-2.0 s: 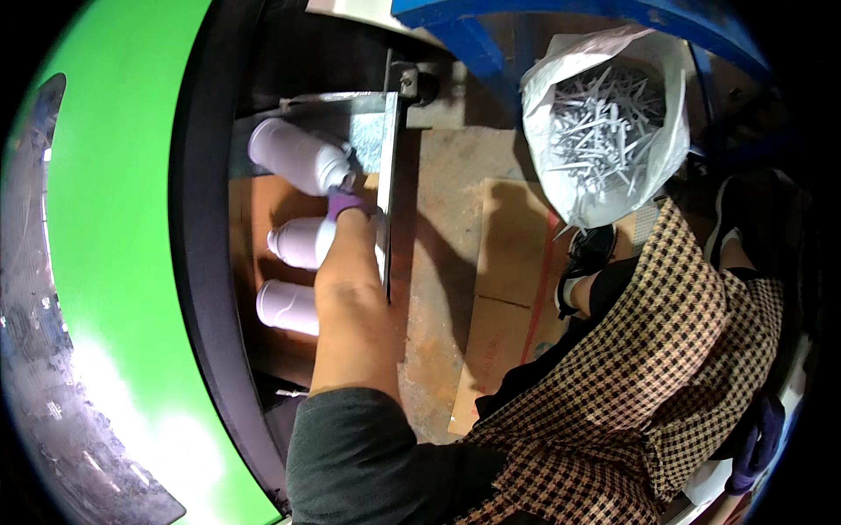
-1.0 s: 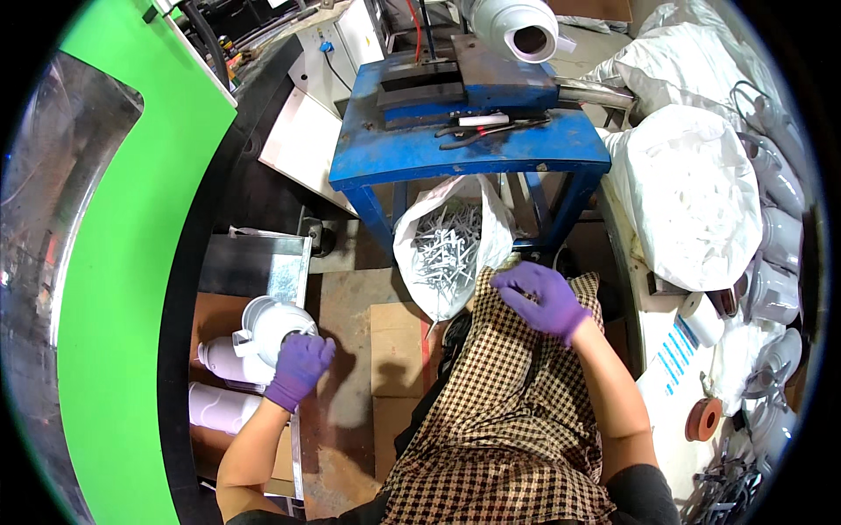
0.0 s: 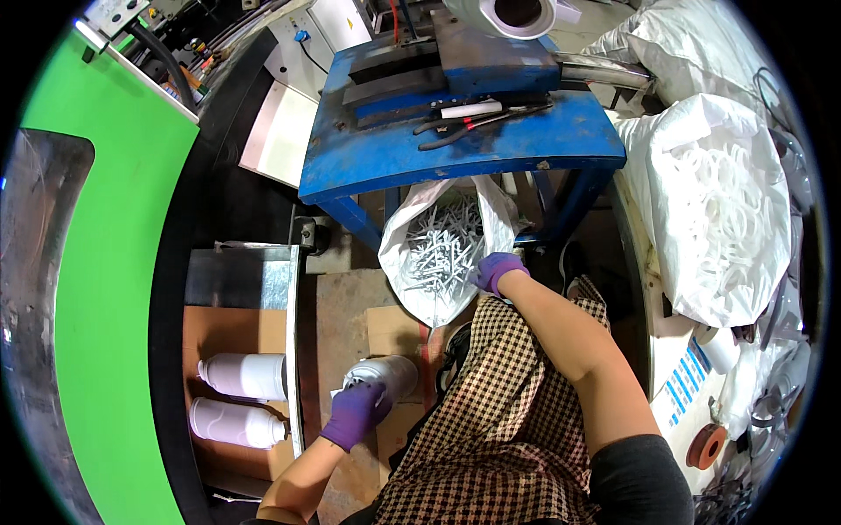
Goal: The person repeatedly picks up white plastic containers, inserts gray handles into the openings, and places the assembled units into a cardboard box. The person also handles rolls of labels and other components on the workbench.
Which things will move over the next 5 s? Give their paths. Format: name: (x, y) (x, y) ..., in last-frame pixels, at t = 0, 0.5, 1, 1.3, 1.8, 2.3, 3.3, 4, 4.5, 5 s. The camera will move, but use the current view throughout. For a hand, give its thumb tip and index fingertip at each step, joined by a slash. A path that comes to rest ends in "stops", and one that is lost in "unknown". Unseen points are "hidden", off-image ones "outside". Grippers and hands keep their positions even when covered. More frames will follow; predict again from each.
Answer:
white plastic flask shell: (384, 381) (385, 378) (385, 378) (385, 378) (385, 378) (385, 378) (385, 378) (376, 361) (413, 357) (447, 314)
white sack of gray plastic scraps: (447, 248) (449, 229) (448, 233) (469, 254) (468, 234) (462, 226) (454, 233) stops
left hand: (388, 395)/(384, 387) (399, 248)/(399, 251) (447, 254)/(440, 236) (486, 247)/(485, 234) (453, 224)/(443, 212) (431, 211)/(421, 198) (327, 384)/(296, 361) (383, 353)/(336, 323) (490, 443)/(490, 404) (508, 407)/(526, 398)
right hand: (471, 279)/(483, 272) (522, 210)/(524, 201) (513, 234)/(512, 231) (494, 233)/(498, 228) (534, 235)/(540, 214) (535, 230)/(532, 210) (530, 381)/(523, 335) (496, 443)/(487, 419) (461, 443)/(457, 417) (459, 441)/(460, 409)

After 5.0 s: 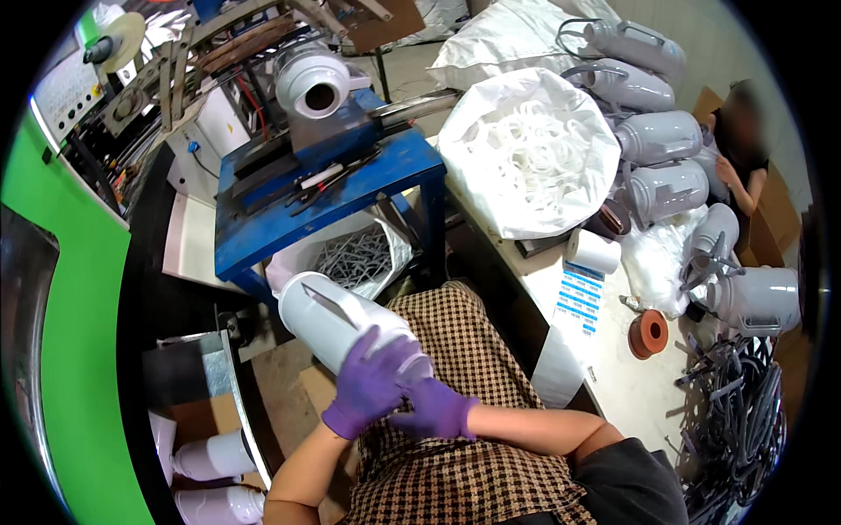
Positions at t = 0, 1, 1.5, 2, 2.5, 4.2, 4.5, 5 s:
white plastic flask shell: (344, 328) (330, 377) (322, 370) (347, 356) (413, 320) (388, 323) (322, 328) (216, 192)
white plastic flask shell: (313, 81) (313, 81) (313, 81) (313, 81) (313, 81) (313, 81) (313, 81) (451, 248)
white plastic ring: hidden (417, 343) (361, 388) hidden hidden hidden hidden hidden
left hand: (409, 370)/(414, 353) (355, 384)/(308, 351) (385, 382)/(355, 335) (402, 384)/(392, 348) (425, 440)/(456, 439) (364, 422)/(361, 403) (325, 428)/(294, 390) (232, 289)/(193, 254)
right hand: (388, 417)/(380, 395) (425, 352)/(420, 345) (372, 391)/(363, 386) (394, 403)/(383, 397) (586, 337)/(594, 318) (423, 229)/(432, 209) (333, 178)/(333, 137) (519, 314)/(548, 295)

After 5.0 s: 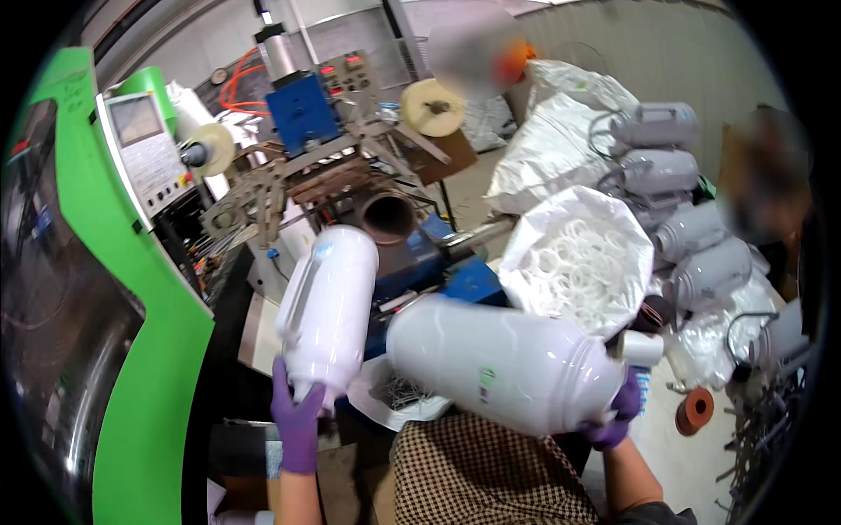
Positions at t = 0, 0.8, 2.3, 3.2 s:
white plastic flask shell: (328, 315) (345, 261) stops
white plastic flask shell: (506, 365) (526, 430) (486, 448) (467, 453)
gray curved handle: hidden hidden (485, 283) (451, 298)
left hand: (324, 387)/(290, 353) (521, 372)/(549, 336) (408, 352)/(458, 341) (403, 378)/(416, 379)
right hand: (563, 412)/(586, 395) (552, 394)/(578, 325) (536, 339)/(516, 344) (495, 356)/(467, 351)

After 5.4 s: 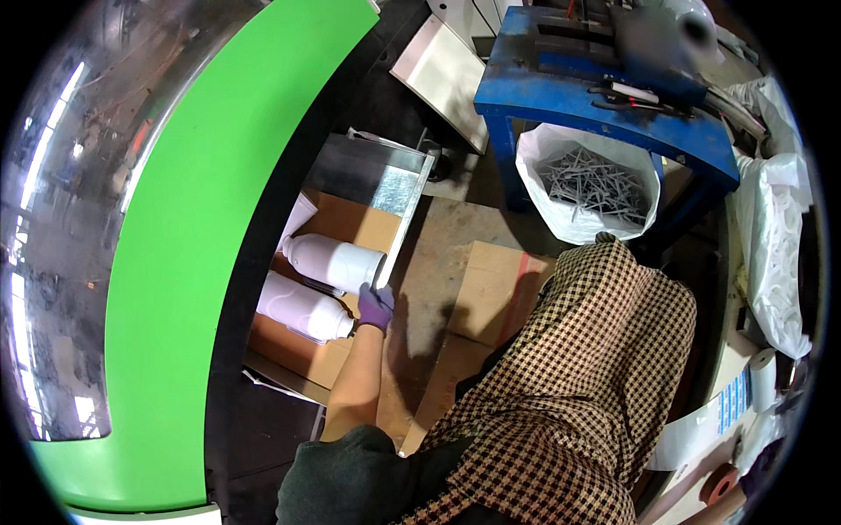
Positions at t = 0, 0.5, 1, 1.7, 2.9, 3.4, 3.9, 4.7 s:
white plastic flask shell: (334, 262) (334, 262) (333, 257) (322, 311) (705, 324) (600, 303) (691, 260) (647, 267)
left hand: (376, 278)/(382, 281) (387, 270)/(373, 251) (373, 275)/(364, 255) (322, 326)/(318, 301) (445, 234)/(451, 153) (584, 368)/(598, 315) (619, 313)/(637, 294) (545, 284)/(538, 225)

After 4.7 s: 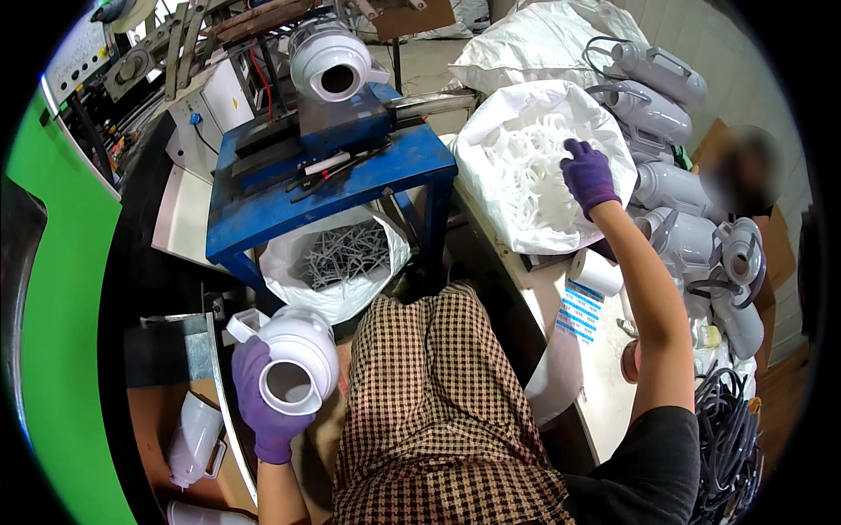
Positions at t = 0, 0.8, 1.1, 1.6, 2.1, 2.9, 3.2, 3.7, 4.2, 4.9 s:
white plastic flask shell: (330, 60) (330, 60) (330, 60) (330, 60) (330, 60) (330, 60) (330, 60) (352, 47) (530, 384) (575, 400)
white plastic flask shell: (297, 357) (301, 380) (303, 368) (325, 365) (436, 332) (414, 333) (389, 341) (269, 308) (317, 105) (241, 93)
white plastic ring: hidden (450, 325) (346, 378) hidden hidden hidden hidden hidden hidden hidden
small blue and white label: hidden hidden hidden hidden hidden (431, 271) (356, 256) (245, 235) hidden hidden
left hand: (311, 383)/(268, 350) (347, 389)/(309, 354) (367, 387)/(339, 343) (398, 386)/(374, 341) (419, 434)/(458, 441) (410, 430)/(440, 434) (395, 443)/(378, 415) (269, 420)/(228, 391) (309, 197)/(315, 159) (524, 308)/(552, 252)
right hand: (568, 171)/(565, 168) (460, 346)/(453, 331) (367, 394)/(350, 388) (398, 403)/(374, 390) (567, 328)/(573, 315) (431, 263)/(441, 268) (411, 251)/(428, 223) (353, 117)/(360, 89) (628, 363)/(618, 334) (559, 345)/(570, 265)

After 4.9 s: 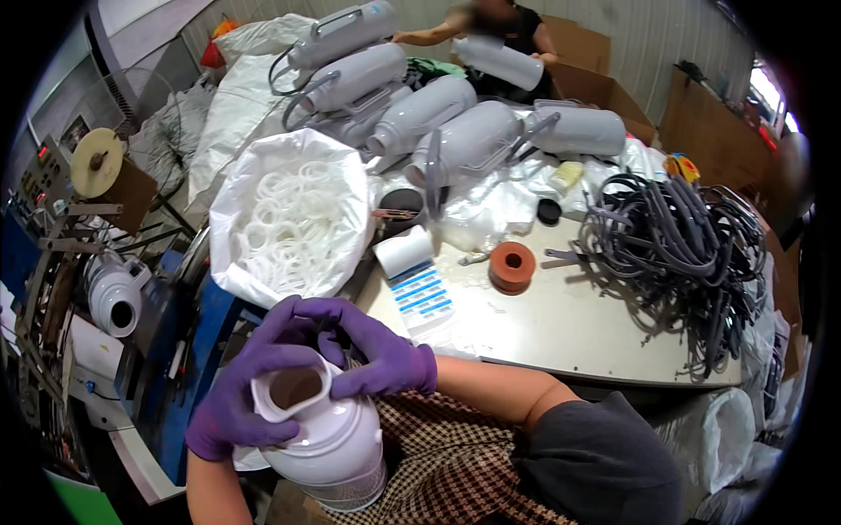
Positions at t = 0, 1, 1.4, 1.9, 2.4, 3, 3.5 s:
white plastic flask shell: (322, 440) (328, 440) (307, 450) (279, 475) (263, 485) (293, 462) (266, 463)
gray curved handle: hidden (567, 212) (189, 291) (169, 331) (188, 298) (166, 341) outside
left hand: (272, 390)/(267, 330) (228, 381)/(243, 378) (193, 396)/(220, 359) (211, 409)/(221, 404) (203, 445)/(213, 431) (173, 408)/(208, 419) (186, 401)/(221, 408)
right hand: (329, 386)/(298, 317) (572, 213)/(562, 192) (278, 319)/(260, 328) (261, 298)/(226, 318) (229, 378)/(206, 363) (217, 361)/(220, 380) (269, 464)/(268, 448)

